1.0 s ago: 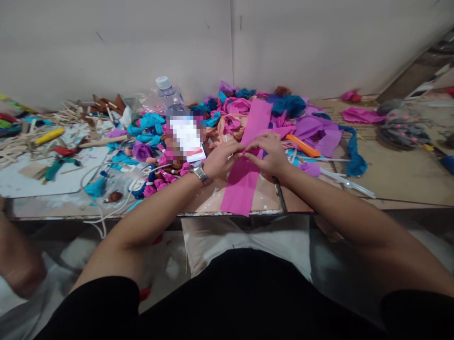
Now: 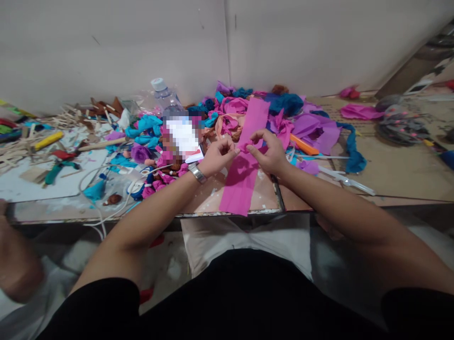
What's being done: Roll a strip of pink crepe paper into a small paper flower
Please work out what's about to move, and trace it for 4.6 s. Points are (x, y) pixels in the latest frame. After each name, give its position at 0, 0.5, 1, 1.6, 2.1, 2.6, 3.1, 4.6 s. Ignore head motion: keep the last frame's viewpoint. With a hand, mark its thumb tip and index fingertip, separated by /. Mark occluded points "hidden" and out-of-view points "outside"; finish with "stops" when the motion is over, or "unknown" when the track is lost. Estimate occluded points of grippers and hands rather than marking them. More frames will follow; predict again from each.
left hand: (243, 150)/(232, 153) (243, 147)/(236, 154) (243, 149)/(234, 153) (240, 149)/(233, 153) (240, 144)/(231, 153) (243, 151)/(240, 146) (244, 155)/(243, 148) (241, 149)/(240, 145)
right hand: (246, 147)/(250, 142) (243, 151)/(249, 145) (248, 146)/(251, 141) (251, 142)/(252, 139) (248, 146)/(249, 142) (240, 155)/(244, 150) (240, 159)/(243, 152) (242, 153)/(245, 151)

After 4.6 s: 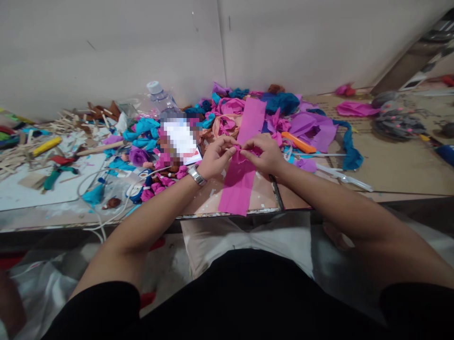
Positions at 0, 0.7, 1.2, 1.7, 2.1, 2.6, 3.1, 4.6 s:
left hand: (238, 149)/(237, 145) (239, 149)/(238, 145) (241, 153)/(238, 147) (241, 152)/(238, 146) (239, 150)/(238, 143) (240, 150)/(239, 146) (237, 146)/(233, 143) (236, 144)/(231, 152)

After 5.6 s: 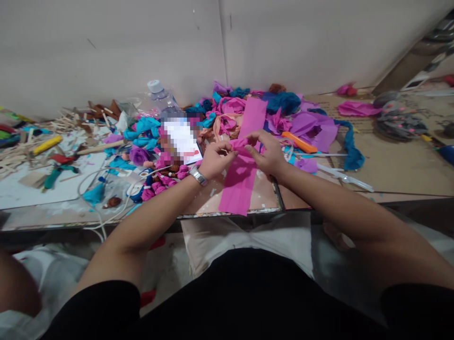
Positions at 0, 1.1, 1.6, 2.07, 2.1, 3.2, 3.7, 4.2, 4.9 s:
left hand: (239, 152)/(231, 157) (228, 151)/(233, 148) (236, 158)/(239, 148) (239, 150)/(227, 143) (239, 150)/(227, 142) (233, 152)/(230, 144) (242, 152)/(238, 149) (238, 150)/(234, 149) (240, 152)/(241, 147)

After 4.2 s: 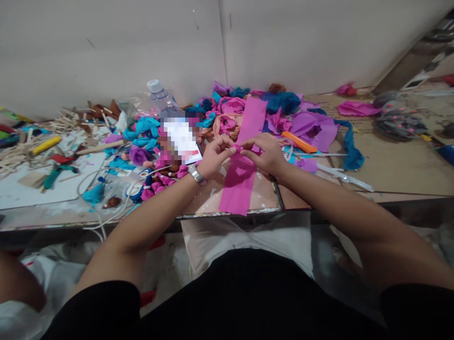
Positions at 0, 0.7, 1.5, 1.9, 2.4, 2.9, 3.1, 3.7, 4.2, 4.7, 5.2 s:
left hand: (238, 149)/(234, 148) (240, 152)/(241, 146) (237, 146)/(239, 146) (238, 148)/(240, 149) (240, 149)/(243, 150) (240, 149)/(241, 152) (241, 151)/(243, 151) (241, 151)/(244, 147) (238, 146)/(231, 141) (242, 149)/(233, 154) (243, 151)/(237, 154)
right hand: (239, 154)/(240, 149) (239, 153)/(244, 152) (240, 152)/(241, 151) (240, 152)/(243, 152) (239, 152)/(245, 152) (240, 151)/(243, 152) (240, 152)/(241, 148) (243, 151)/(243, 146) (245, 146)/(246, 139) (243, 147)/(248, 141) (241, 152)/(246, 144)

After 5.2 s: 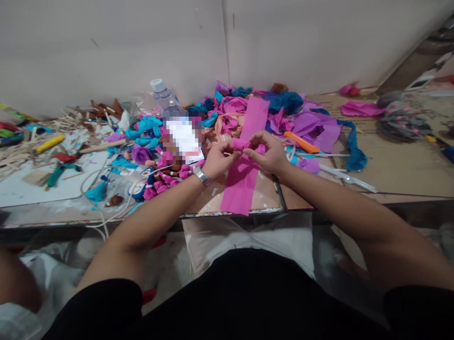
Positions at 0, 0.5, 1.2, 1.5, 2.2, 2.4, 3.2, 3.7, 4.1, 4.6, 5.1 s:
left hand: (245, 151)/(239, 153) (243, 155)/(236, 156) (243, 152)/(235, 153) (239, 151)/(233, 147) (243, 151)/(240, 142) (241, 149)/(241, 141) (240, 150)/(239, 145) (241, 151)/(240, 144) stops
right hand: (243, 152)/(249, 144) (247, 146)/(250, 139) (250, 142)/(251, 137) (248, 142)/(249, 139) (243, 154)/(239, 147) (245, 152)/(242, 145) (242, 152)/(242, 150) (243, 151)/(245, 153) (243, 151)/(245, 152) (241, 151)/(246, 151) (242, 150)/(246, 144)

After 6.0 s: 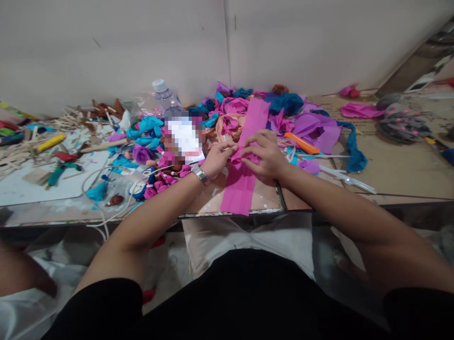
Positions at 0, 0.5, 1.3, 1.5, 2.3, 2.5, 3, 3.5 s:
small pink crepe paper strip: (238, 154) (237, 154) (237, 150) (239, 148) (240, 147) (240, 147) (240, 145) (238, 142)
left hand: (241, 146)/(240, 149) (240, 147)/(238, 151) (235, 142)/(233, 147) (232, 138)/(231, 143) (224, 136)/(228, 137) (222, 136)/(227, 138) (220, 137)/(224, 136) (218, 134)/(219, 133)
right hand: (241, 159)/(242, 156) (242, 161)/(241, 162) (246, 151)/(245, 150) (252, 148)/(248, 140) (256, 146)/(250, 137) (256, 144)/(251, 137) (254, 139)/(257, 132) (258, 140)/(271, 134)

